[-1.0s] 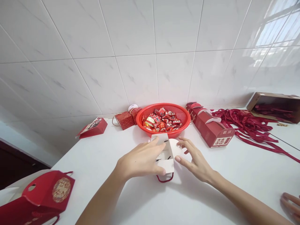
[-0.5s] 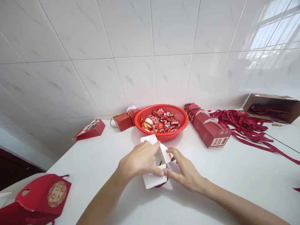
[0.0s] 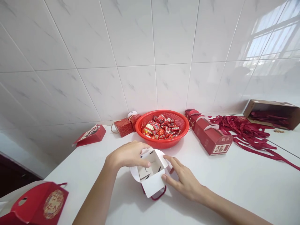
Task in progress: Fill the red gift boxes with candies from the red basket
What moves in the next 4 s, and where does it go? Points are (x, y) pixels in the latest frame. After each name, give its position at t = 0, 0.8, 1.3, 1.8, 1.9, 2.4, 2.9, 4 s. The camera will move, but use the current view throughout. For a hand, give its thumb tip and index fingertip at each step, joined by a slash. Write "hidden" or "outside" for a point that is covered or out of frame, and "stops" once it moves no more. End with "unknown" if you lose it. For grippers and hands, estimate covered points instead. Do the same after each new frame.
open red gift box with white interior and cord handle: (152, 174) (158, 164) stops
right hand: (164, 175)/(163, 157) (179, 155)/(175, 148) (177, 156)/(173, 153) (177, 158)/(173, 156) (177, 158)/(173, 156) (178, 159)/(174, 156) (178, 159)/(174, 157) (180, 157)/(176, 157)

